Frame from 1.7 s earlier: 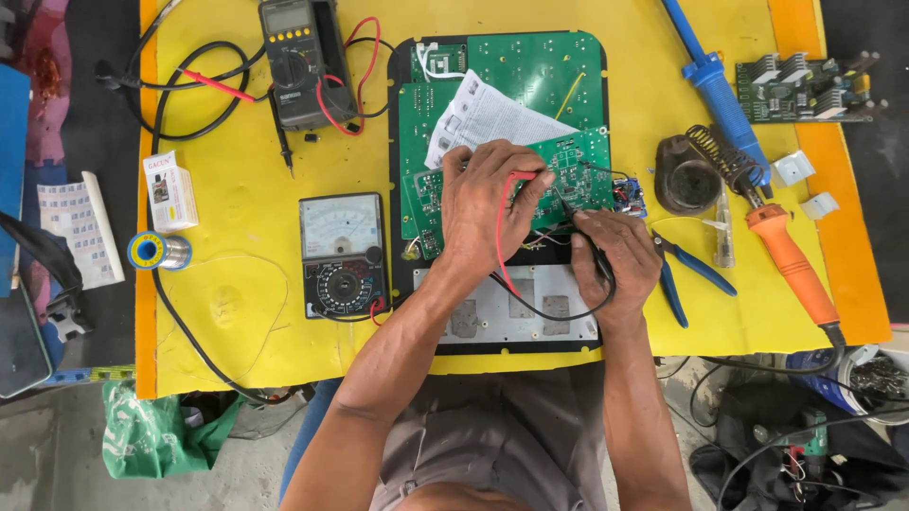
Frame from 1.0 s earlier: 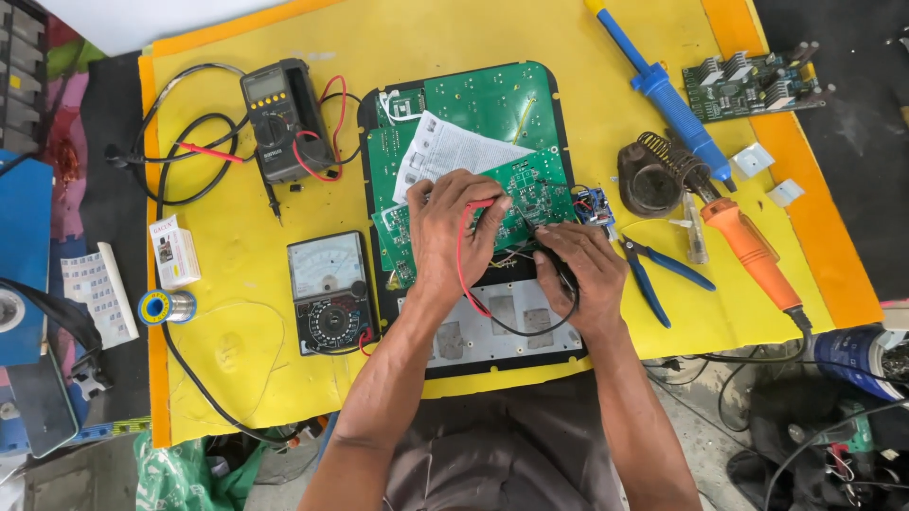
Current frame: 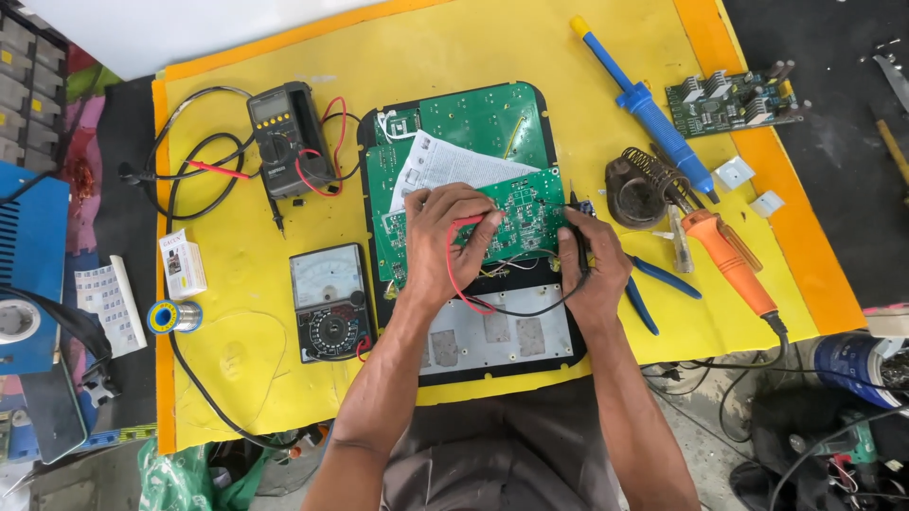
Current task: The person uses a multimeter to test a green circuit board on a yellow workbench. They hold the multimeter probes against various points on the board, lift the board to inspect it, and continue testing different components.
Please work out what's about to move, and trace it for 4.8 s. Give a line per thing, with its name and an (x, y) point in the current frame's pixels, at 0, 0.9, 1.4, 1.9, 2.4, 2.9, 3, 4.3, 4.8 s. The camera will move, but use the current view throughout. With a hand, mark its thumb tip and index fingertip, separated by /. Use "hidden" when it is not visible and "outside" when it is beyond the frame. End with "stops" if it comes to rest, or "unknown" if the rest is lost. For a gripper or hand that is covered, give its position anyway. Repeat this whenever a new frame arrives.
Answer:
red multimeter probe: (473, 220) (362, 228) (345, 248) (347, 255) (345, 266) stops
black multimeter probe: (579, 238) (586, 248) (584, 254) (586, 265) (580, 262) stops
left hand: (499, 214)/(496, 213) (378, 225)/(381, 226) (378, 216)/(378, 208) (377, 223)/(380, 208) (373, 235)/(373, 216) stops
right hand: (566, 228)/(569, 213) (573, 237)/(572, 229) (570, 244)/(576, 234) (574, 249)/(576, 244) (567, 248)/(569, 244) (567, 242)/(567, 240) stops

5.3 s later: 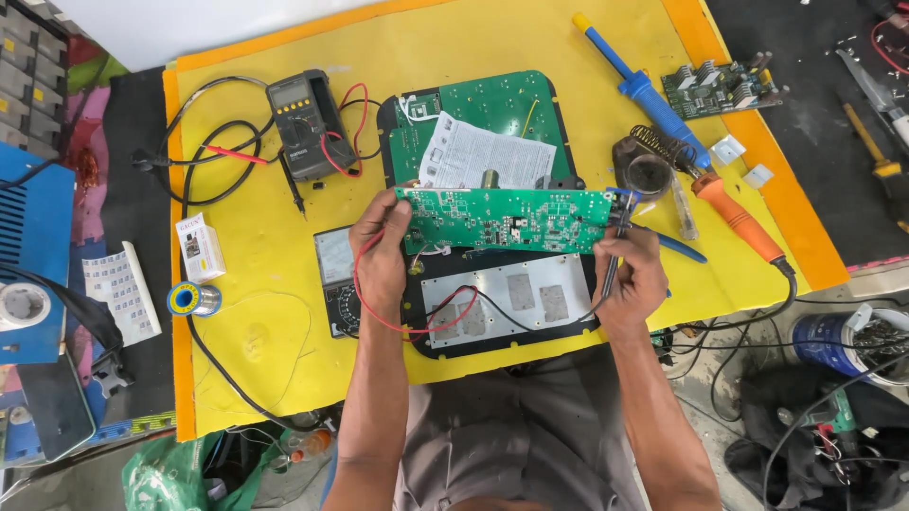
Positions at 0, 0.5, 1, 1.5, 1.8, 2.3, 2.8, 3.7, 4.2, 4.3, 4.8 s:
long green circuit board: (504, 220) (469, 284) (434, 302) (422, 300) (421, 297) (419, 296) stops
red multimeter probe: (376, 238) hidden hidden hidden hidden (384, 216) (383, 214) (373, 214) (373, 218) (374, 218) (381, 215)
left hand: (400, 208)/(409, 197) (386, 203)/(413, 197) (387, 222)/(391, 224) (376, 224)/(381, 221) (379, 224)/(384, 218) (377, 223)/(385, 216) (377, 219)/(385, 215) (369, 220)/(376, 215) (367, 224)/(376, 217) (368, 225)/(376, 218) (374, 220)/(382, 214)
right hand: (602, 245)/(605, 248) (540, 360)/(524, 369) (483, 381)/(484, 391) (455, 398)/(457, 403) (449, 399)/(450, 402) (444, 389)/(444, 400) (442, 394)/(445, 400) (444, 378)/(445, 392) stops

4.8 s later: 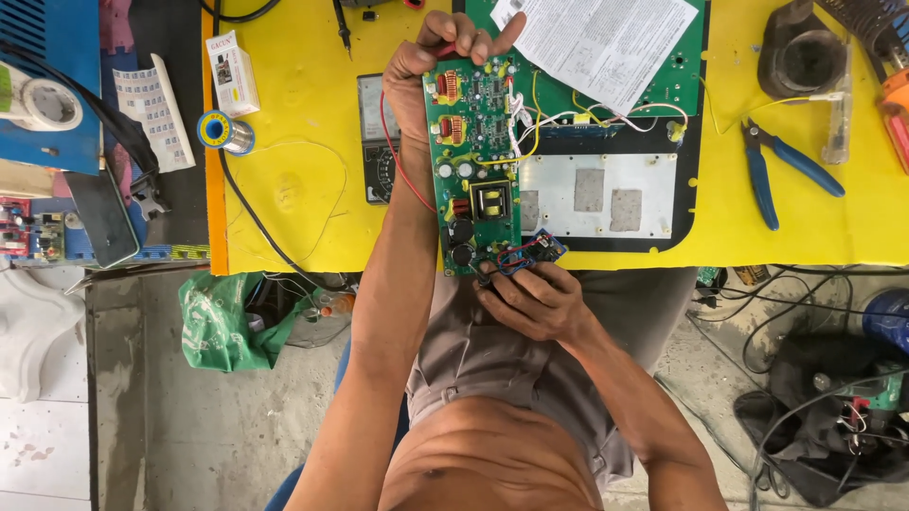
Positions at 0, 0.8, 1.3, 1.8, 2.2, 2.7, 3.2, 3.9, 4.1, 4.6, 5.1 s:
long green circuit board: (473, 163) (474, 164) (480, 164) (482, 163) (481, 162) (483, 160) (482, 160) (483, 162) (490, 168) (586, 66) (604, 27)
red multimeter probe: (446, 50) (447, 50) (454, 47) (453, 47) (449, 48) (455, 44) (455, 43) (456, 42) (454, 41) outside outside
black multimeter probe: hidden hidden hidden hidden hidden hidden hidden hidden hidden (730, 131) (749, 40)
left hand: (437, 57)/(448, 48) (437, 54)/(449, 49) (443, 51)/(455, 48) (447, 48)/(455, 45) (441, 54)/(458, 43) (446, 47)/(458, 40) (446, 48)/(458, 41) (447, 47)/(459, 39) (436, 36)/(459, 32) outside outside
right hand: (482, 275)/(484, 290) (486, 284)/(482, 289) (488, 288)/(486, 291) (489, 292)/(483, 291) (491, 292)/(485, 291) (491, 288)/(486, 289) (491, 289)/(485, 288) (486, 279)/(485, 290) (499, 274)/(505, 299) (757, 84)/(754, 73) (750, 27)/outside

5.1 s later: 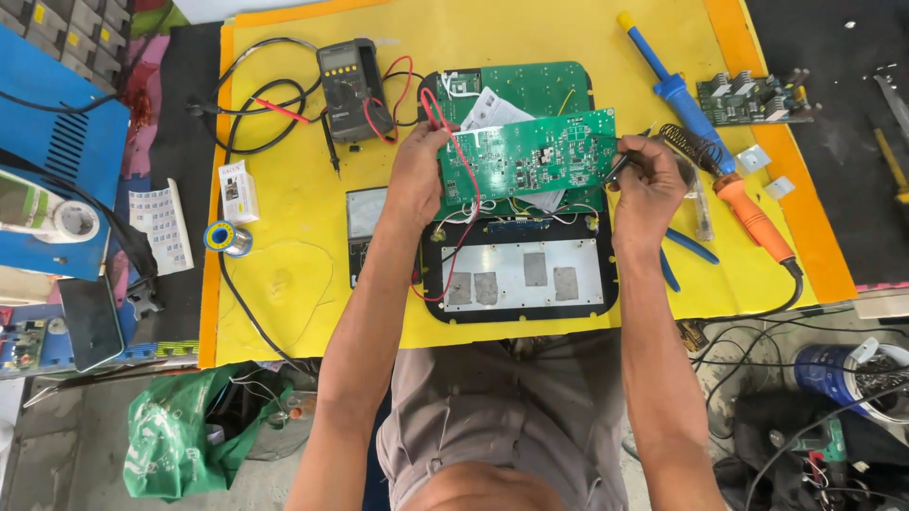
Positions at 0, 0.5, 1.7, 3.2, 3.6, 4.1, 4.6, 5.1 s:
red multimeter probe: (430, 108) (424, 119) (426, 126) (539, 137) (547, 150) stops
black multimeter probe: (621, 165) (609, 174) (561, 192) (615, 186) (608, 184) stops
left hand: (448, 129)/(454, 120) (438, 125)/(453, 120) (437, 124)/(449, 111) (563, 135)/(557, 135) (565, 149)/(561, 146) (567, 150)/(562, 147) (565, 151)/(560, 148) (558, 149)/(557, 147)
right hand: (619, 156)/(628, 141) (611, 170)/(613, 157) (554, 180)/(546, 174) (606, 179)/(612, 168) (597, 175)/(600, 164) (589, 173)/(592, 161) (584, 173)/(590, 167) (583, 172)/(587, 166)

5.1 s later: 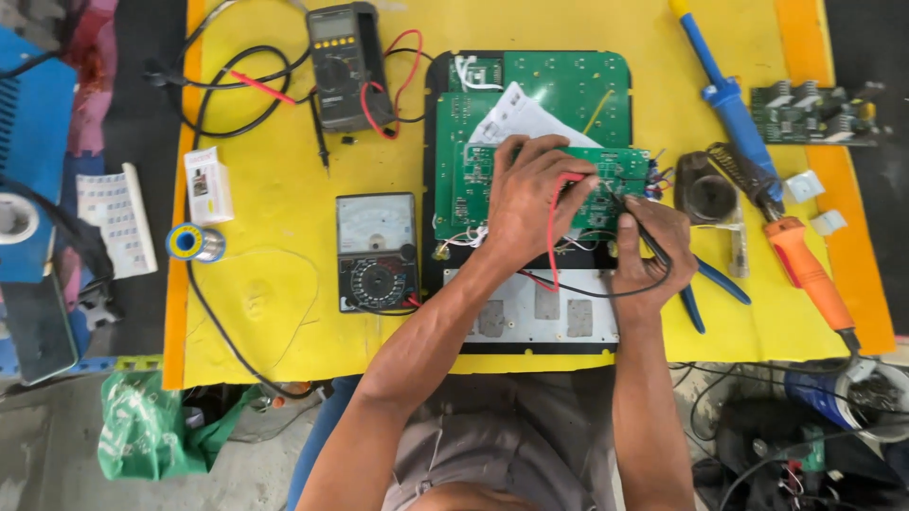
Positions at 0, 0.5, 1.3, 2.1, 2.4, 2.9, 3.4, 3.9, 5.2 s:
right hand: (622, 214)/(626, 205) (630, 213)/(633, 200) (629, 214)/(632, 203) (622, 215)/(627, 203) (619, 216)/(627, 205) (629, 217)/(636, 205) (632, 218)/(640, 210) (632, 219)/(644, 217) (636, 221)/(650, 222)

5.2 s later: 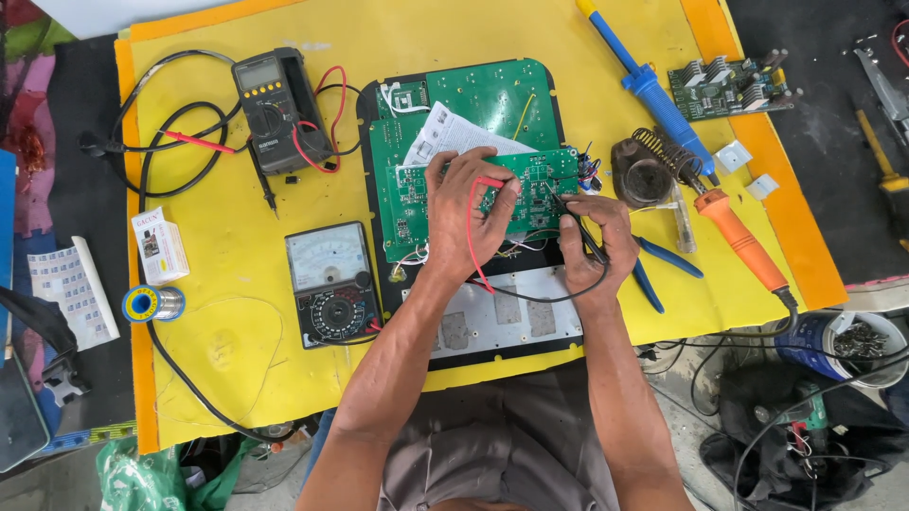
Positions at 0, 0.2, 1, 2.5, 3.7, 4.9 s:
right hand: (566, 214)/(579, 213) (567, 213)/(580, 212) (558, 212)/(566, 208) (549, 215)/(556, 210) stops

